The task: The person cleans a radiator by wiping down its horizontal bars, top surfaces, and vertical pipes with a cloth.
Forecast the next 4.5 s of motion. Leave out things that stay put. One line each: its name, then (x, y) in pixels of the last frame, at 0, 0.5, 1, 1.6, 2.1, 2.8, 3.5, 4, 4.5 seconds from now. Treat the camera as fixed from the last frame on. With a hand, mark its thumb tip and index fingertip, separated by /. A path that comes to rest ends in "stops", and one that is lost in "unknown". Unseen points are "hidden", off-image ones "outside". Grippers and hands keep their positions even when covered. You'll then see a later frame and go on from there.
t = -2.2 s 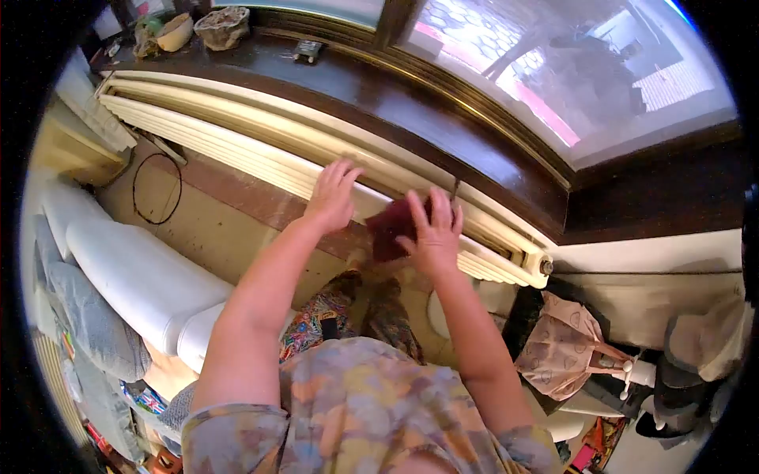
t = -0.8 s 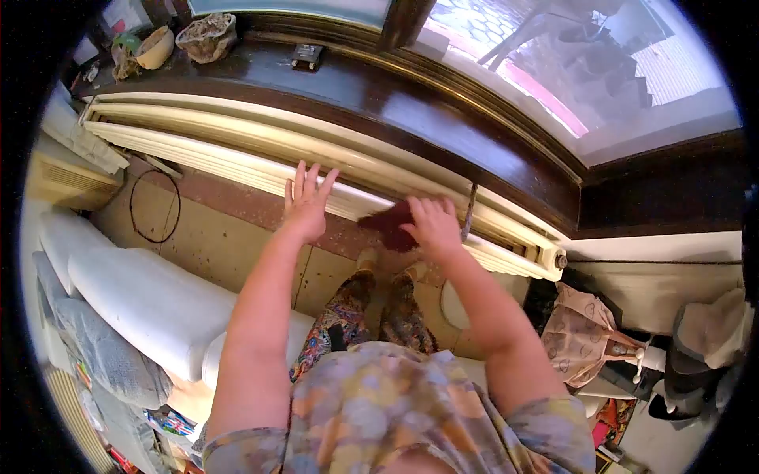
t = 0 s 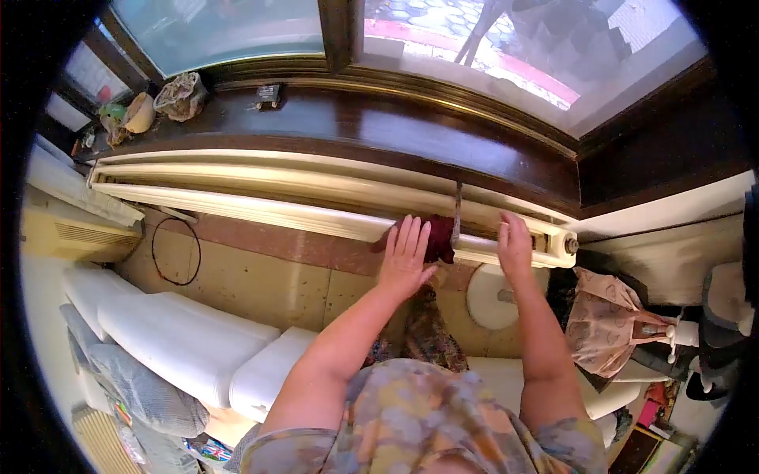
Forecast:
dark red cloth: (422, 238) (409, 234) (348, 220) (272, 212) (405, 233) (313, 218) (330, 201) (362, 196) (413, 203)
left hand: (434, 268)/(428, 224) (432, 243)/(439, 220) (350, 229)/(362, 207) (276, 223)/(277, 192) (424, 247)/(434, 218) (312, 223)/(317, 199) (337, 194)/(332, 165) (392, 203)/(397, 177) (432, 217)/(446, 189)
right hand: (500, 226)/(501, 214) (507, 233)/(508, 234) (511, 235)/(512, 238) (510, 233)/(511, 232) (510, 231)/(509, 232) stops

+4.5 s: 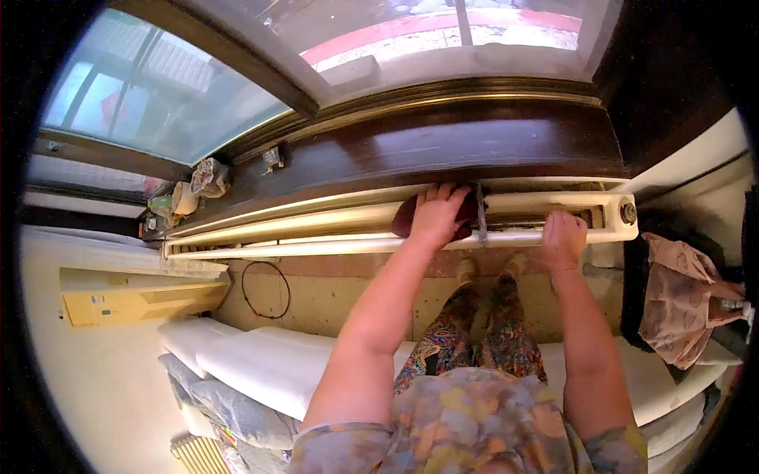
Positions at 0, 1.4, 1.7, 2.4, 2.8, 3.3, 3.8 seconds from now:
dark red cloth: (434, 214) (428, 211) (434, 209) (301, 229) (316, 222) (426, 208) (450, 205)
left hand: (459, 223)/(464, 191) (448, 223)/(448, 190) (450, 221)/(457, 193) (282, 224)/(273, 225) (305, 218)/(307, 221) (416, 208)/(419, 205) (426, 205)/(436, 197)

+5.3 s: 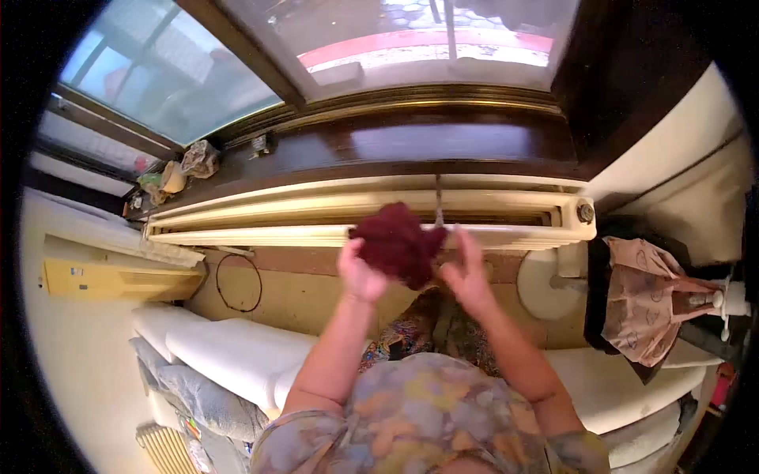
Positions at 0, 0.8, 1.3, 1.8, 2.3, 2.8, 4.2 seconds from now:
dark red cloth: (397, 243) (507, 202) (461, 197) (502, 206) (536, 240) (403, 294) (455, 279)
left hand: (359, 237)/(379, 216) (377, 226)/(375, 226) (377, 226)/(373, 223) (376, 227)/(374, 222) (363, 235)/(358, 223) (394, 289)/(415, 289) (449, 278)/(448, 271)
right hand: (447, 264)/(461, 232) (502, 199)/(526, 189) (450, 208)/(478, 191) (511, 212)/(524, 190) (514, 265)/(530, 250) (397, 325)/(392, 297) (500, 241)/(490, 221)

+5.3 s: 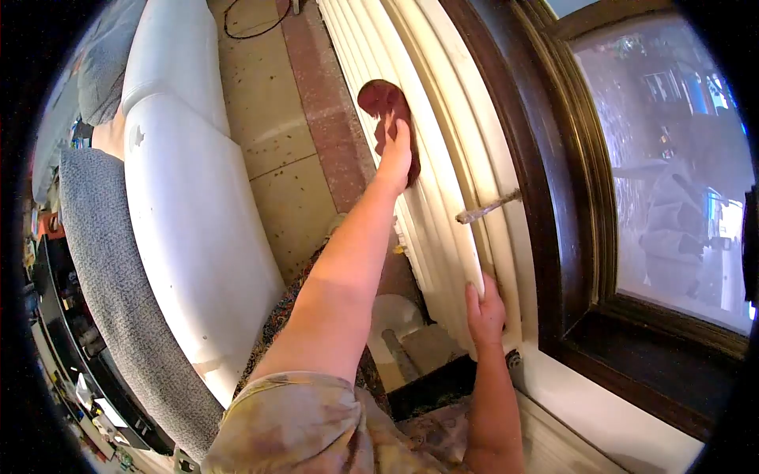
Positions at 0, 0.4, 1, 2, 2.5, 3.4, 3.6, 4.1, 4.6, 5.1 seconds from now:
dark red cloth: (388, 122) (420, 213) (399, 178) (415, 233) (383, 161) (380, 164) (382, 176) (399, 231) (374, 165) (402, 229)
left hand: (403, 125)/(404, 130) (444, 231)/(422, 213) (422, 194)/(403, 183) (437, 249)/(422, 234) (404, 182)/(392, 182) (391, 165)/(388, 175) (394, 178)/(395, 187) (406, 222)/(407, 226) (381, 163)/(387, 179) (392, 212)/(410, 219)

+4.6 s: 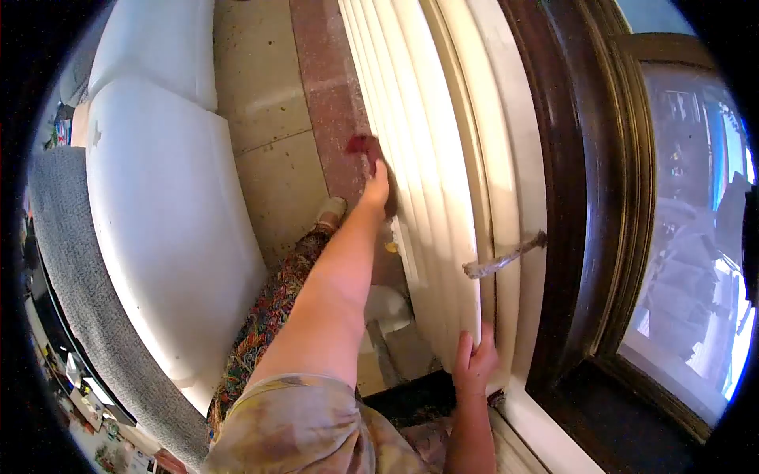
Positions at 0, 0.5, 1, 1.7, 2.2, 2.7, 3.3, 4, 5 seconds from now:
dark red cloth: (371, 160) (396, 249) (439, 167) outside (454, 144) (446, 153) outside (391, 84) (349, 13)
left hand: (380, 161)/(386, 176) (386, 231)/(407, 236) (474, 221)/(468, 183) outside (472, 200)/(490, 164) (478, 198)/(486, 152) outside (421, 100)/(401, 91) (367, 4)/(360, 15)
right hand: (466, 334)/(475, 322) (466, 335)/(477, 323) (462, 334)/(476, 324) (463, 336)/(480, 323) (463, 337)/(479, 324) (464, 338)/(482, 323) (459, 218)/(494, 179) (454, 134)/(457, 124) (449, 128)/(458, 114)

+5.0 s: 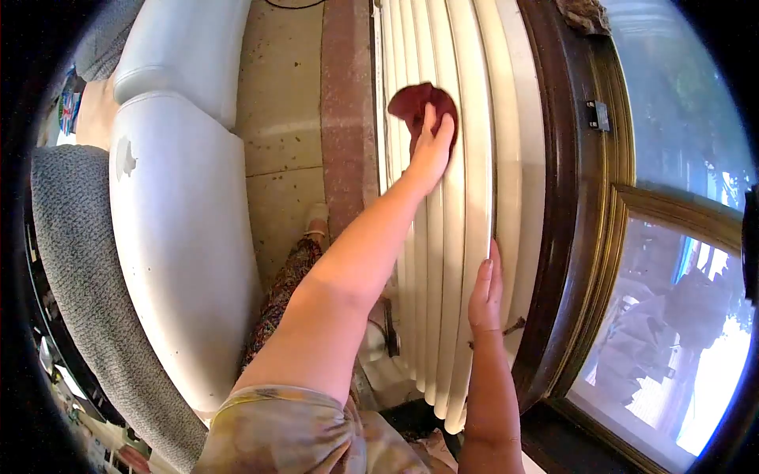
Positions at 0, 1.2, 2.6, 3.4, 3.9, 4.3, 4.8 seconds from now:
dark red cloth: (423, 113) (421, 113) (430, 171) (414, 155) (416, 305) (410, 173) (404, 181)
left hand: (448, 119)/(428, 111) (442, 121)/(427, 110) (461, 193)/(450, 161) (433, 168)/(423, 154) (439, 321)/(429, 306) (439, 186)/(425, 168) (425, 194)/(412, 181)
right hand: (488, 260)/(492, 240) (485, 260)/(488, 240) (487, 260)/(486, 243) (486, 258)/(482, 246) (484, 260)/(480, 251) stops

